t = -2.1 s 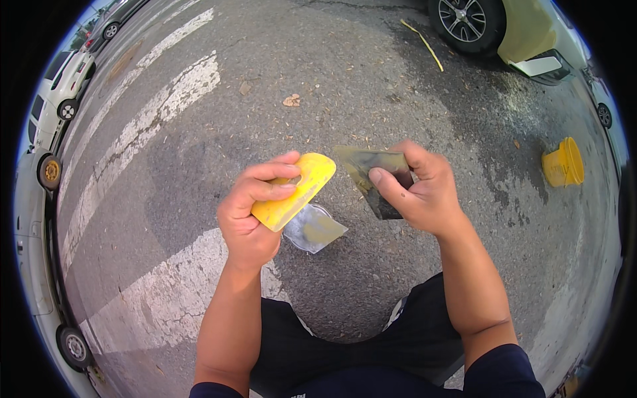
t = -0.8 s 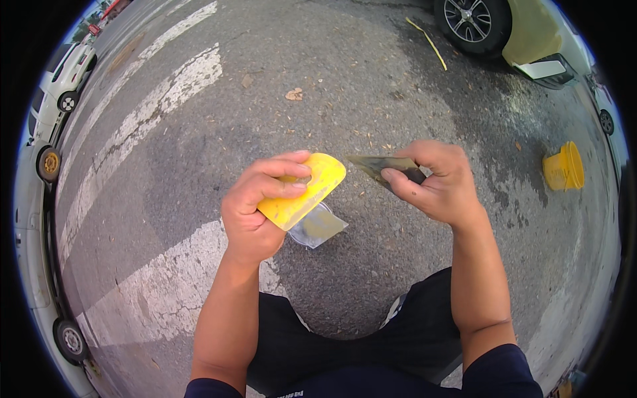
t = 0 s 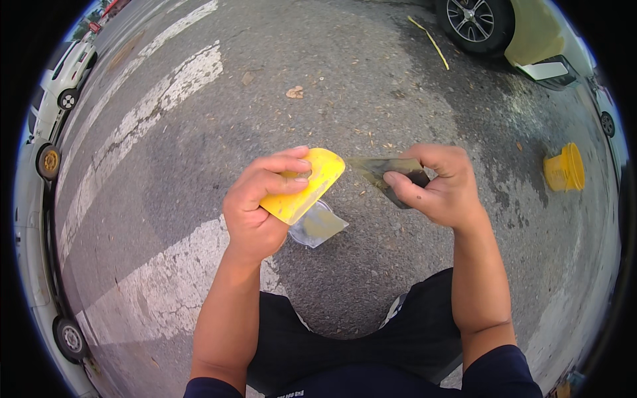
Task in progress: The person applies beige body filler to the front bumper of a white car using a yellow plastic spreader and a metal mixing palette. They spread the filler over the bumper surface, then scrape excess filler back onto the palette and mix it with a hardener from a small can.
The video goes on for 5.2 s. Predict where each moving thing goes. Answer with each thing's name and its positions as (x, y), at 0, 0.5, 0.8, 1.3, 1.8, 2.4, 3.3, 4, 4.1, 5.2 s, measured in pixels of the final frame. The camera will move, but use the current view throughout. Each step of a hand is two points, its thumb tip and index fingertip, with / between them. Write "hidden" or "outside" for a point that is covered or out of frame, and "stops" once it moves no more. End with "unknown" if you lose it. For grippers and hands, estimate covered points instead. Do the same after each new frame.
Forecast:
yellow plastic spreader: (305, 185) (285, 164) (281, 161) (271, 166) (269, 203) (312, 222) (307, 234) stops
small metal scraper: (390, 177) (342, 231) (347, 208) (373, 188) (344, 226) (401, 189) (415, 107) (374, 149) (314, 149) (371, 190)
large metal mixing palette: (317, 223) (317, 223) (317, 223) (317, 223) (310, 218) (351, 174) (298, 190) (262, 166) (293, 165) (325, 171)
left hand: (309, 193)/(305, 189) (291, 175)/(291, 164) (285, 173)/(286, 162) (267, 177)/(268, 163) (271, 209)/(266, 199) (316, 240)/(304, 215) (284, 206)/(294, 176) (261, 179)/(257, 160) (300, 185)/(300, 169) (316, 195)/(327, 159)
right hand: (390, 179)/(395, 171) (346, 229)/(351, 226) (350, 215)/(355, 207) (371, 175)/(377, 173) (342, 211)/(339, 212) (397, 171)/(396, 168) (446, 116)/(423, 106) (372, 143)/(369, 132) (332, 173)/(320, 150) (380, 156)/(369, 164)

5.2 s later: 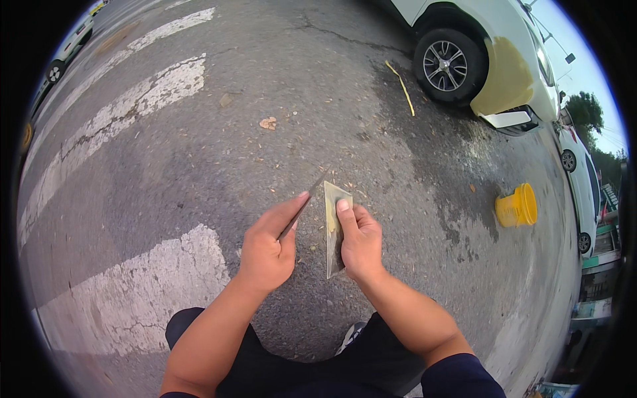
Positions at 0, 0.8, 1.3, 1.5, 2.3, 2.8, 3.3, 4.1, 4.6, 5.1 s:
small metal scraper: (337, 227) (326, 253) (316, 254) (356, 210) (378, 178) (360, 216) (338, 247) (326, 243) (339, 227) (340, 215)
large metal mixing palette: (302, 208) (286, 221) (288, 227) (289, 233) (308, 230) (267, 198) (270, 206) (272, 207) (269, 198) (275, 195)
left hand: (291, 228)/(305, 197) (262, 238)/(278, 214) (267, 246)/(282, 219) (260, 246)/(281, 218) (284, 226)/(296, 215) (246, 197)/(254, 186) (248, 201)/(254, 191) (253, 200)/(260, 189) (248, 200)/(256, 186) (260, 209)/(261, 188)
right hand: (350, 198)/(337, 203) (346, 238)/(340, 229) (348, 231)/(344, 224) (359, 219)/(356, 206) (403, 187)/(392, 173) (364, 211)/(356, 208) (347, 228)/(345, 221) (335, 226)/(337, 224) (343, 209)/(339, 209) (349, 199)/(347, 191)

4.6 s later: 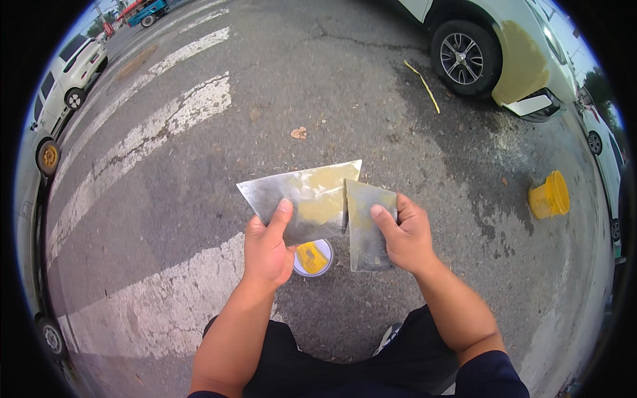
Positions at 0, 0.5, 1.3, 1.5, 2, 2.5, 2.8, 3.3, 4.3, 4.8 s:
small metal scraper: (371, 225) (372, 214) (369, 206) (364, 210) (361, 218) (369, 211) (358, 222) (367, 213) (348, 222) (373, 215)
large metal mixing palette: (304, 202) (307, 199) (323, 232) (322, 231) (323, 244) (328, 240) (329, 247) (332, 247) (333, 262) (323, 225)
left hand: (283, 203)/(291, 191) (295, 212)/(295, 192) (327, 237)/(333, 218) (333, 239)/(335, 218) (340, 251)/(343, 231) (343, 250)/(345, 233) (346, 256)/(348, 238) (348, 255)/(348, 234) (351, 267)/(353, 250) (329, 243)/(332, 222)
right hand: (373, 208)/(370, 208) (380, 198)/(377, 191) (367, 197)/(371, 189) (363, 201)/(371, 192) (355, 217)/(371, 206) (365, 207)/(373, 197) (354, 220)/(366, 207) (361, 206)/(364, 197) (348, 230)/(353, 213) (373, 204)/(380, 197)

